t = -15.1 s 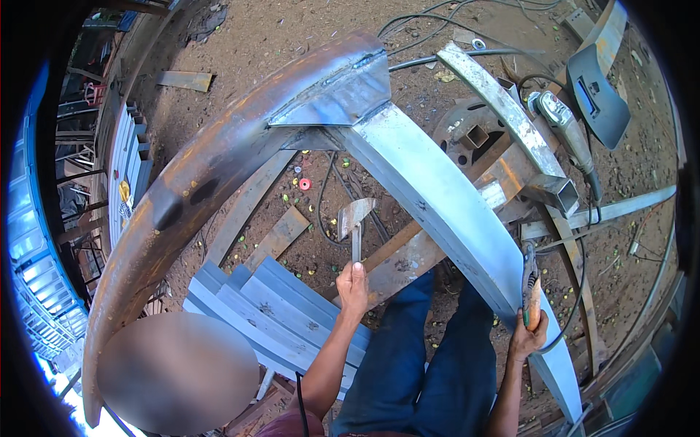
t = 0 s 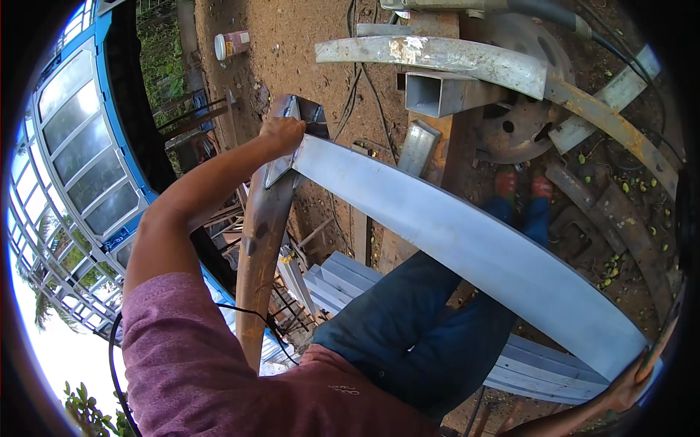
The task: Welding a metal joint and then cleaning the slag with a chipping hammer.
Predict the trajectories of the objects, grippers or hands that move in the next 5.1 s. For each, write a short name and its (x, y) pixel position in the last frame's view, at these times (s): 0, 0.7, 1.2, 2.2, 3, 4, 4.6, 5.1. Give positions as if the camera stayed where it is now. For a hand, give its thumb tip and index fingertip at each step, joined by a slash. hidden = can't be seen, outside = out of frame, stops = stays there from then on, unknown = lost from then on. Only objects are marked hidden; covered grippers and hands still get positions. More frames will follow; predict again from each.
metal chipping hammer: (291, 111) (289, 218) (311, 285) (316, 310) hidden hidden hidden hidden
orange-handled electrode holder with cable: hidden (665, 310) outside hidden hidden hidden hidden hidden
left hand: (296, 132)/(295, 135) (266, 246)/(273, 222) (307, 324)/(313, 323) (339, 359)/(336, 346) unknown

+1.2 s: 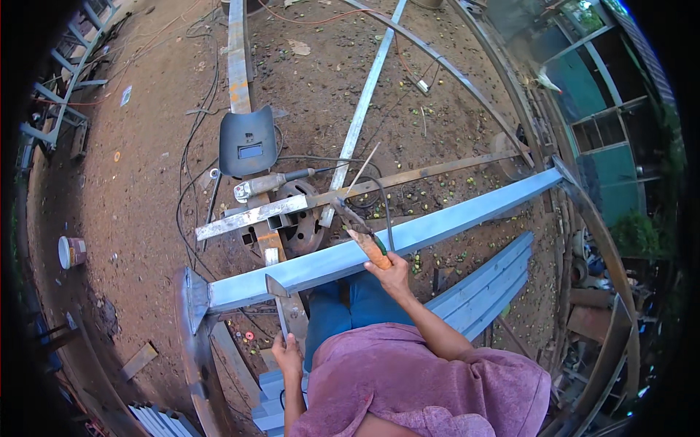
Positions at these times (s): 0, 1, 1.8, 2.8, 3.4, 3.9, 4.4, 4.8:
metal chipping hammer: (279, 304) (296, 260) (395, 204) (469, 187) (490, 186) (496, 204) (524, 253) (528, 255)
orange-handled electrode holder with cable: (364, 240) (476, 283) (423, 206) (489, 217) (503, 218) (515, 231) (537, 288) (535, 296)
dark gray handheld welding shield: (247, 142) (247, 142) (247, 142) (253, 141) (287, 120) outside (570, 129) (379, 170)
left hand: (290, 334)/(292, 334) (315, 294)/(310, 293) (394, 247)/(394, 240) (232, 164)/(220, 166) (277, 148)/(277, 152) (289, 27)/(288, 30) (535, 90)/(535, 90) (353, 207)/(351, 191)
right hand: (368, 263)/(378, 260) (449, 309)/(454, 310) (411, 234)/(407, 232) (485, 222)/(481, 229) (495, 228)/(495, 231) (489, 238)/(483, 244) (516, 271)/(507, 274) (520, 295)/(516, 297)

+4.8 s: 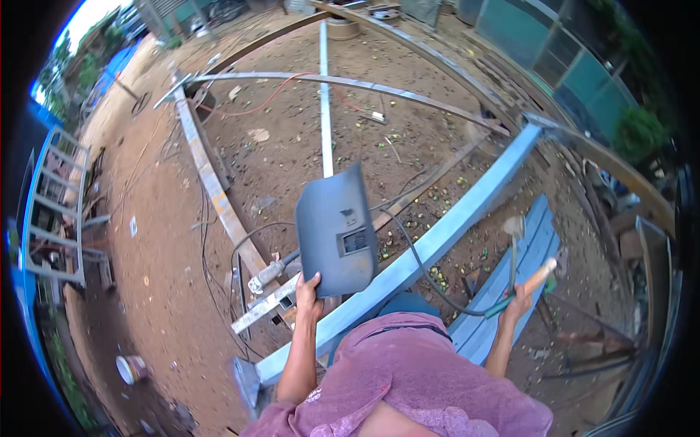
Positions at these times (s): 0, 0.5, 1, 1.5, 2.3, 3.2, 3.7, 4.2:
metal chipping hammer: (513, 243) (470, 294) (456, 293) (487, 250) (564, 215) (570, 189) (599, 217) (584, 221)
orange-handled electrode holder with cable: (536, 280) (522, 316) (511, 303) (517, 238) (577, 209) (586, 199) (611, 222) (596, 230)
dark gray handheld welding shield: (337, 233) (267, 283) (292, 301) (311, 302) (478, 182) (529, 130) (543, 145) (550, 151)
left hand: (321, 274)/(317, 262) (281, 307)/(283, 301) (294, 320)/(298, 314) (325, 312)/(330, 308) (457, 214)/(458, 213) (514, 146)/(515, 148) (532, 161)/(532, 164) (539, 165)/(540, 170)
right hand: (519, 286)/(517, 289) (492, 332)/(496, 331) (484, 328)/(489, 326) (511, 268)/(515, 266) (579, 229)/(582, 227) (582, 204)/(584, 207) (606, 224)/(607, 228) (594, 233)/(594, 237)

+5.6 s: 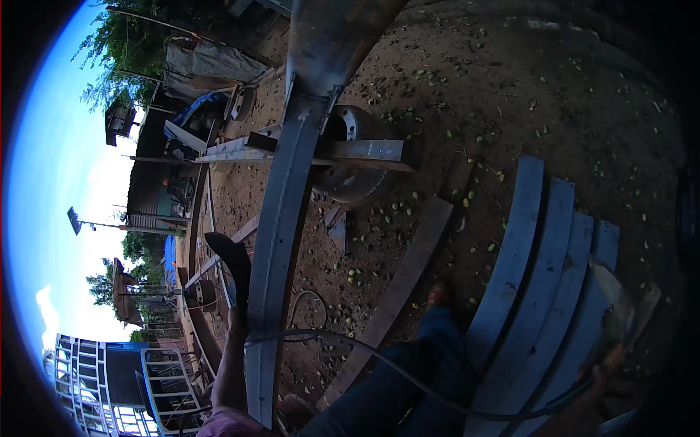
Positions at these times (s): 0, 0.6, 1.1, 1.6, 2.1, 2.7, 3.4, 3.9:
metal chipping hammer: (615, 300) (575, 235) (539, 298) (460, 290) (456, 267) (405, 269) (381, 233) (380, 250)
orange-handled electrode holder with cable: (623, 344) (559, 292) (522, 346) (462, 331) (469, 309) (425, 307) (421, 279) (409, 305)
dark gray handheld welding shield: (231, 268) (223, 270) (223, 260) (226, 259) (226, 265) (239, 271) (235, 247) (249, 216)
left hand: (240, 299)/(248, 302) (232, 306)/(241, 307) (235, 292)/(241, 295) (229, 293)/(234, 291) (230, 297)/(234, 297) (241, 312)/(245, 314) (239, 274)/(246, 279) (261, 232)/(274, 239)
right hand: (590, 376)/(610, 354) (538, 321)/(540, 293) (494, 367)/(502, 341) (450, 354)/(443, 337) (458, 337)/(453, 332) (398, 344)/(408, 335) (379, 342)/(392, 335) (373, 360)/(388, 354)

